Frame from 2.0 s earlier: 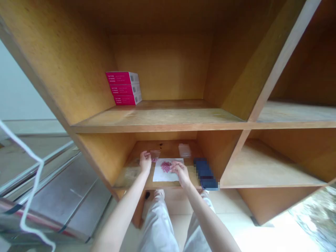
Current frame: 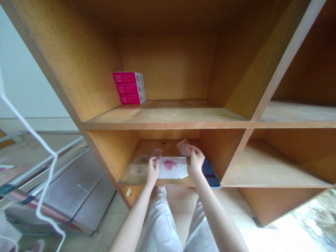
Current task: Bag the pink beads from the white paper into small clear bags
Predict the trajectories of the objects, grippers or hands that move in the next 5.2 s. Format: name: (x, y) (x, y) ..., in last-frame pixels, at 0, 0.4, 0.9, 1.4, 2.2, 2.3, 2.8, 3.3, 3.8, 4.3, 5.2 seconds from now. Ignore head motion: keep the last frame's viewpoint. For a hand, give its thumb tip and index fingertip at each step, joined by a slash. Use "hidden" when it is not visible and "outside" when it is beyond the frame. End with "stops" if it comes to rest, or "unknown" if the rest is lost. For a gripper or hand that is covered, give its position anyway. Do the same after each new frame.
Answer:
small clear zip bag: (184, 147) (166, 157) (167, 162) (166, 165) (166, 165) (166, 165) (165, 165) (164, 166) (163, 168) (162, 166) (160, 165)
left hand: (158, 162)/(157, 159) (163, 157)/(161, 152) (160, 162)/(163, 163) (165, 163)/(165, 165) (164, 166)/(163, 167) (164, 165)/(163, 167) (162, 165)/(162, 168) (163, 170)/(166, 157) (165, 178)/(168, 161) (165, 173)/(164, 161) (164, 168)/(160, 160)
right hand: (193, 149)/(190, 147) (172, 167)/(170, 167) (171, 161)/(169, 162) (170, 164)/(166, 168) (167, 168)/(166, 169) (167, 167)/(166, 169) (169, 165)/(165, 165) (164, 166)/(163, 167) (162, 173)/(162, 169) (169, 161)/(168, 164) (179, 167)/(177, 168)

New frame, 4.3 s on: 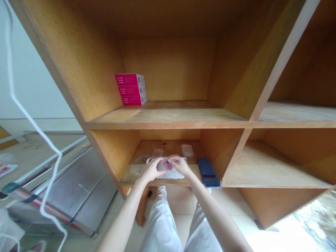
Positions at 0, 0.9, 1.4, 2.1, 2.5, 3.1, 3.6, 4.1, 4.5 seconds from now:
right hand: (170, 161)/(168, 163) (180, 167)/(177, 167) (166, 160)/(164, 161) (177, 161)/(177, 164) (178, 164)/(179, 166) (165, 163)/(163, 167) (175, 160)/(172, 157) (179, 164)/(178, 165) (178, 165)/(177, 165)

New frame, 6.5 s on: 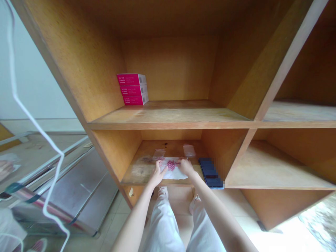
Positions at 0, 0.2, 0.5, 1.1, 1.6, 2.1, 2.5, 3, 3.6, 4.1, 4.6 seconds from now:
right hand: (178, 164)/(178, 166) (179, 163)/(178, 165) (171, 160)/(170, 161) (168, 164)/(168, 169) (175, 160)/(172, 162) (178, 166)/(177, 168) (168, 162)/(167, 165) (175, 158)/(171, 159) (179, 162)/(176, 162) (173, 158)/(171, 159) (166, 160)/(166, 165)

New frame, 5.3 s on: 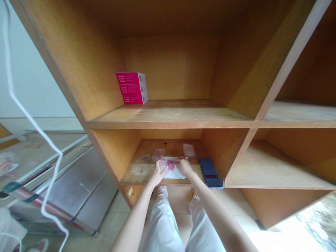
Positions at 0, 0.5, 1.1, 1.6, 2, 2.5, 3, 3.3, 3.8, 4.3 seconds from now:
small clear zip bag: (163, 165) (163, 165) (163, 166) (163, 165) (163, 164) (171, 167) (173, 168) (172, 169) (170, 170) (169, 172)
left hand: (166, 167)/(163, 161) (166, 168)/(162, 161) (166, 168)/(162, 161) (165, 167)/(161, 159) (165, 166)/(159, 157) (171, 164)/(166, 155) (172, 168)/(169, 160) (170, 165)/(171, 163) (167, 165)/(170, 165) (166, 165)/(167, 166)
right hand: (177, 163)/(175, 164) (174, 160)/(172, 161) (167, 164)/(165, 168) (164, 166)/(162, 167) (165, 164)/(163, 164) (176, 159)/(174, 155) (179, 161)/(177, 157) (178, 163)/(177, 160) (176, 164)/(176, 165) (175, 165)/(176, 168)

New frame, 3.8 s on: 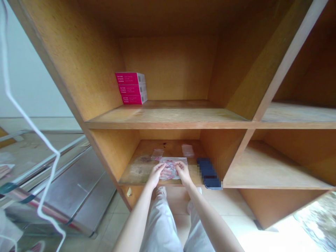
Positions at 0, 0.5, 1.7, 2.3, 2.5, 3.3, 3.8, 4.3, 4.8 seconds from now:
right hand: (175, 164)/(175, 165) (174, 165)/(174, 168) (172, 168)/(172, 170) (172, 170)/(172, 170) (171, 170)/(171, 170) (173, 169)/(173, 170) (175, 167)/(175, 169) (176, 166)/(174, 168) (172, 168)/(170, 170)

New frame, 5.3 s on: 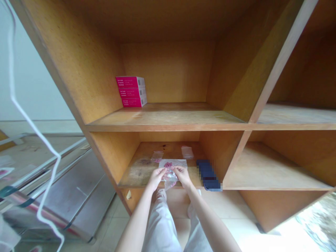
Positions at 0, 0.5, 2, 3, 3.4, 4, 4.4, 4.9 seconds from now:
small clear zip bag: (170, 178) (171, 176) (171, 168) (157, 155) stops
left hand: (168, 169)/(170, 170) (166, 168)/(169, 169) (168, 167)/(167, 169) (155, 152)/(155, 152) (155, 155)/(154, 150) (161, 159)/(158, 153) stops
right hand: (173, 168)/(171, 171) (176, 166)/(173, 169) (180, 163)/(176, 164) stops

